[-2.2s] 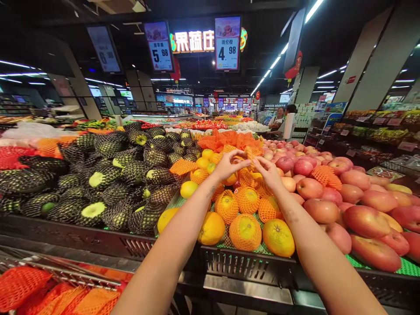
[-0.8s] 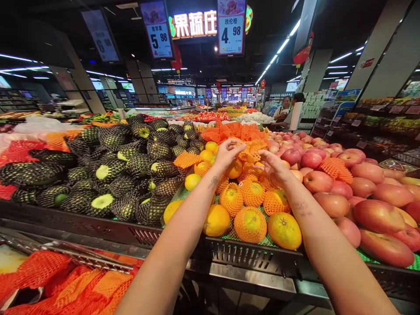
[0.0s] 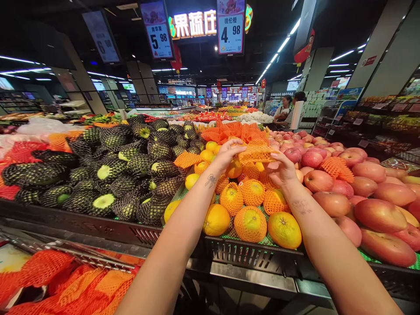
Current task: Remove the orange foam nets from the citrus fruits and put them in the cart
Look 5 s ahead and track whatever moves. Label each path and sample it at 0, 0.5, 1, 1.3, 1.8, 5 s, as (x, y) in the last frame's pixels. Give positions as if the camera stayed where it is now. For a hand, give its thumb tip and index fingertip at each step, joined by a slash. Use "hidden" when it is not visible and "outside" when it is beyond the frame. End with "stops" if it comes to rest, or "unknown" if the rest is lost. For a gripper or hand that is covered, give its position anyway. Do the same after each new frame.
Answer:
orange foam net: (257, 154) (270, 157) (276, 149) (274, 148) (263, 166) (254, 169)
yellow-orange citrus fruit: (234, 169) (234, 166) (237, 146) (253, 163) (254, 166) (255, 170)
left hand: (246, 148)/(242, 145) (243, 173)/(227, 157) (248, 153)/(229, 141) (255, 178)/(250, 153) (253, 182)/(255, 155) (245, 161)/(241, 161)
right hand: (269, 153)/(266, 150) (279, 142)/(276, 145) (275, 149)/(275, 146) (271, 152)/(269, 150) (269, 173)/(260, 160) (253, 160)/(249, 162)

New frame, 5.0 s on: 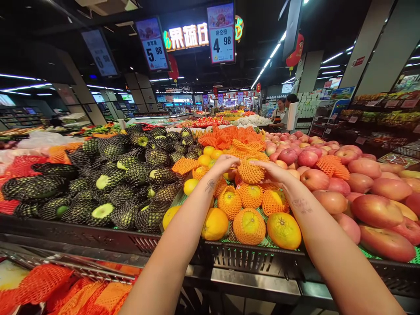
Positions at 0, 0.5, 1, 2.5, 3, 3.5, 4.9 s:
orange foam net: (251, 171) (249, 168) (251, 161) (257, 154) (254, 160) (248, 160) (230, 172)
yellow-orange citrus fruit: (251, 171) (251, 167) (251, 161) (261, 154) (253, 159) (246, 159) (231, 170)
left hand: (241, 163)/(237, 164) (245, 154)/(239, 156) unknown
right hand: (249, 162)/(245, 165) (247, 161)/(250, 156) (254, 152)/(255, 154) (262, 146)/(261, 147) unknown

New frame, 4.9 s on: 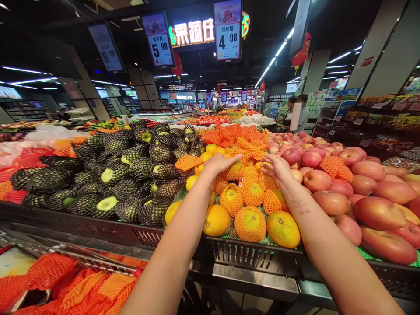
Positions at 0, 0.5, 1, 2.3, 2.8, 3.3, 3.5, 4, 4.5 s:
yellow-orange citrus fruit: (234, 167) (234, 173) (234, 178) stops
orange foam net: (249, 149) (249, 149) (249, 149) (248, 153) (277, 153) (266, 153) (268, 157) (280, 158) (266, 162)
greenish-orange citrus fruit: hidden hidden hidden (209, 198) (204, 199) (198, 187) (238, 165) (264, 167) (262, 167)

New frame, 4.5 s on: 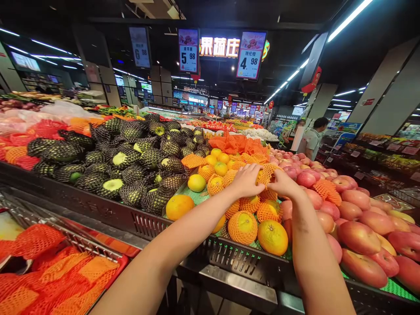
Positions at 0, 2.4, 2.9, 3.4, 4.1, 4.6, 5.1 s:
orange foam net: (266, 174) (263, 176) (260, 179) (267, 173) (264, 162) (261, 164) (264, 161)
greenish-orange citrus fruit: (262, 177) (258, 181) (259, 180) (267, 174) (264, 162) stops
left hand: (262, 184)/(263, 170) (247, 175)/(250, 168) (263, 194)/(253, 171) (259, 187)/(263, 161) (252, 171)/(253, 160) (257, 171)/(251, 166) (258, 166)/(247, 159)
right hand: (266, 184)/(263, 176) (268, 187)/(272, 187) (266, 172)/(266, 172) (268, 179)/(272, 164) (258, 174)/(271, 154) (255, 173)/(276, 152) (254, 171)/(274, 147)

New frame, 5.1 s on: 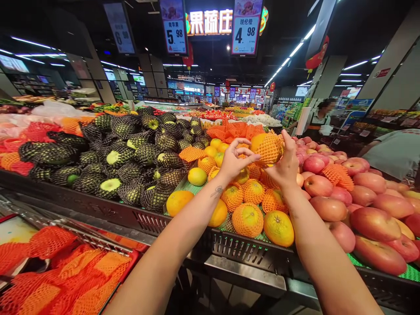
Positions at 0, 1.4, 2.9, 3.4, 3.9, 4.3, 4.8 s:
orange foam net: (268, 149) hidden (221, 158) hidden hidden hidden hidden
greenish-orange citrus fruit: (266, 149) hidden (225, 157) hidden hidden hidden hidden
large orange citrus fruit: (180, 204) (180, 204) (47, 161) (89, 138) (146, 129) (210, 138) (236, 174)
left hand: (261, 154)/(249, 147) (206, 188)/(206, 177) (121, 122)/(32, 129) (147, 130)/(43, 136) (178, 129)/(116, 125) (222, 147)/(205, 119) (237, 188)/(240, 165)

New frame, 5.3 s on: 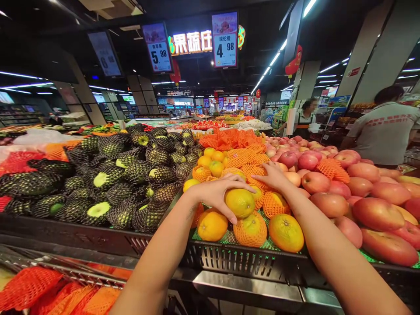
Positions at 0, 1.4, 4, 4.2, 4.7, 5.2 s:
large orange citrus fruit: (240, 202) (253, 198) (241, 195) (245, 197) (250, 167) (249, 172)
orange foam net: (255, 174) (259, 166) (246, 196) (248, 197) (251, 166) (250, 171)
left hand: (235, 227)/(255, 197) (260, 218)/(259, 188) unknown
right hand: (252, 177)/(258, 170) (268, 161)/(271, 159) (255, 209)/(261, 211) (265, 211)/(259, 206) (258, 175)/(252, 169) (261, 162)/(261, 158)

